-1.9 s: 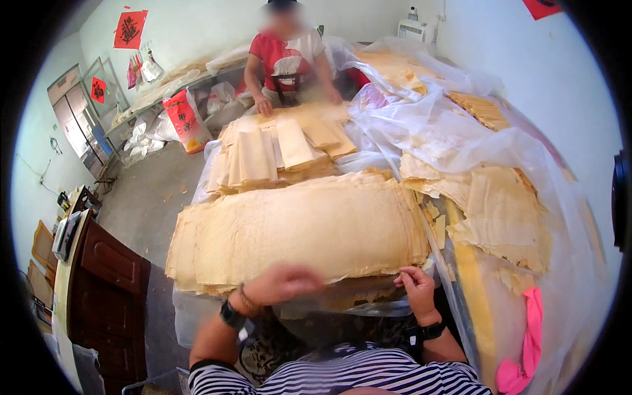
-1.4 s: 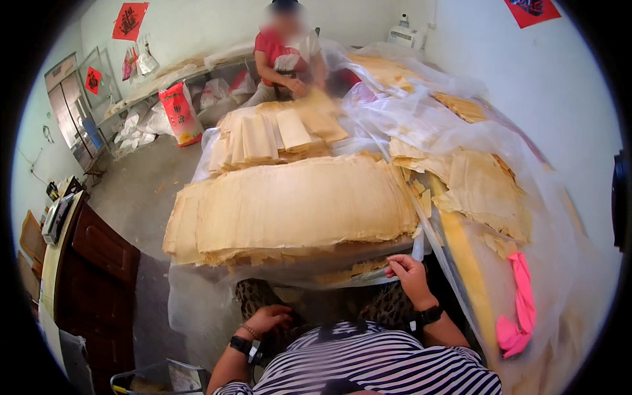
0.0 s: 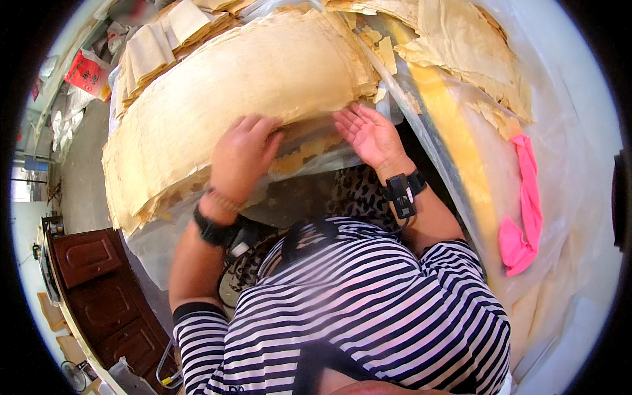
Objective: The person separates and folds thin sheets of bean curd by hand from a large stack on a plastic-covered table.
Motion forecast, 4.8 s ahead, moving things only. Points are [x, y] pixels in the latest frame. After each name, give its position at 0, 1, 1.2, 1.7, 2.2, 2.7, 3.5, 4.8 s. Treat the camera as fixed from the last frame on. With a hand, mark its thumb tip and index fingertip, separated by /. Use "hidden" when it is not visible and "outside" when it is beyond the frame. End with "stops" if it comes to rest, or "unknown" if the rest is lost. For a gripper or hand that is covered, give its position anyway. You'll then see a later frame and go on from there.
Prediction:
large bean curd sheet: [237, 94] [242, 99] [240, 94] [239, 92] [226, 83] [171, 71] [215, 68] [138, 74]
left hand: [280, 134]/[277, 120] [291, 114]/[291, 113] [288, 111]/[288, 102] [299, 90]/[302, 77] [277, 53]/[271, 57] [116, 43]/[122, 53] [251, 126]/[229, 101] [143, 99]/[169, 92]
right hand: [362, 105]/[350, 102] [345, 102]/[347, 89] [353, 93]/[344, 86] [339, 91]/[338, 91] [306, 85]/[310, 67] [284, 75]/[297, 57] [196, 14]/[177, 7] unknown

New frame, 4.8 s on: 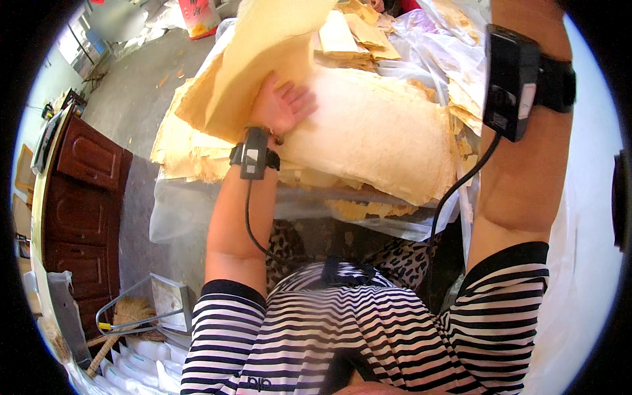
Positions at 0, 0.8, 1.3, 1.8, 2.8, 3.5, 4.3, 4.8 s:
large bean curd sheet: [272, 44] [412, 94] [441, 116] [481, 153] [402, 127] [381, 126] [398, 135] [398, 135]
ragged bean curd sheet: [520, 180] [520, 180] [520, 180] [520, 180] [520, 180] [526, 180] [524, 189] [512, 190]
left hand: [277, 73]/[292, 84] [252, 68]/[274, 81] [357, 141]/[347, 112] [392, 159]/[408, 160] [176, 92]/[171, 87] [263, 158]/[266, 149] [409, 195]/[411, 190] [423, 225]/[428, 222]

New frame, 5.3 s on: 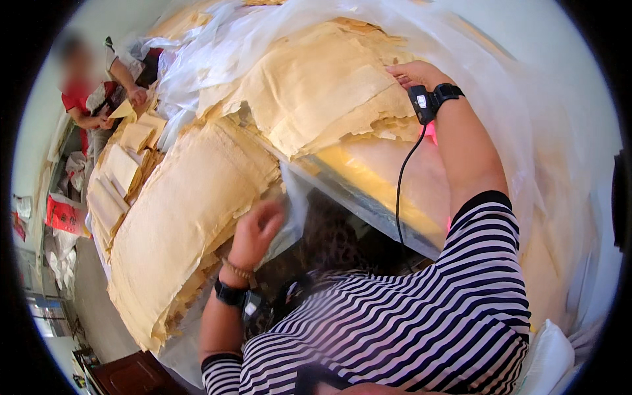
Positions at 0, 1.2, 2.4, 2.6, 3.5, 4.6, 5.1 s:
large bean curd sheet: [183, 212] [183, 212] [183, 212] [183, 212] [143, 284] [186, 216] [172, 231]
torn bean curd strip: hidden [183, 160] [169, 241] [164, 263] [158, 237] hidden hidden
ragged bean curd sheet: [326, 89] [325, 87] [284, 82] stops
left hand: [279, 217]/[278, 208] [164, 170]/[171, 159] [194, 233]/[173, 224] [190, 241]/[167, 231] [118, 295]/[120, 294] [170, 235]/[159, 218] [163, 240]/[145, 226]
right hand: [385, 67]/[392, 75] [400, 66]/[386, 69] [233, 166]/[217, 156] [187, 233]/[172, 225] [188, 233]/[178, 224] [217, 223]/[214, 215] [201, 225]/[190, 210]

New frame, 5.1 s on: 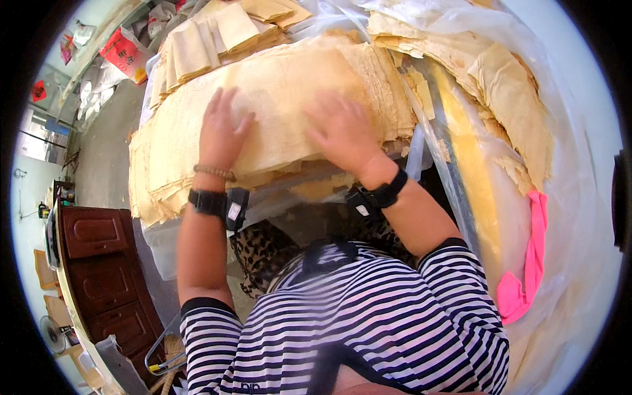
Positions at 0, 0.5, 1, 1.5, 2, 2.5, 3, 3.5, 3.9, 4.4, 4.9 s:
large bean curd sheet: [281, 111] [268, 108] [267, 111] [259, 124] [260, 126] [251, 126] [259, 116] [259, 128] [258, 127] [252, 128] [260, 128]
left hand: [252, 114]/[242, 87] [195, 110]/[185, 85] [280, 174]/[293, 140] [237, 181]/[249, 160] [198, 147]/[211, 146] [192, 148]/[184, 144] [218, 160]/[222, 135] [186, 150]/[180, 138] [189, 142]/[173, 133] [270, 154]/[251, 116] [225, 155]/[213, 126]
right hand: [315, 127]/[315, 104] [366, 138]/[361, 137] [311, 157]/[298, 168] [285, 157]/[265, 155] [290, 70]/[270, 93] [263, 154]/[239, 131] [278, 118]/[257, 114] [273, 103]/[278, 99] [276, 102]/[285, 96] [253, 122]/[246, 95] [280, 128]/[267, 108]

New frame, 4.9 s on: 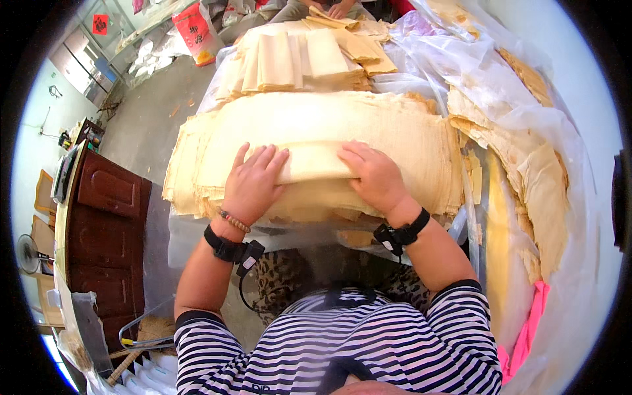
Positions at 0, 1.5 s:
large bean curd sheet: [314, 133] [355, 155]
left hand: [286, 182]/[284, 150] [390, 198]/[391, 194]
right hand: [346, 175]/[341, 153] [437, 221]/[419, 214]

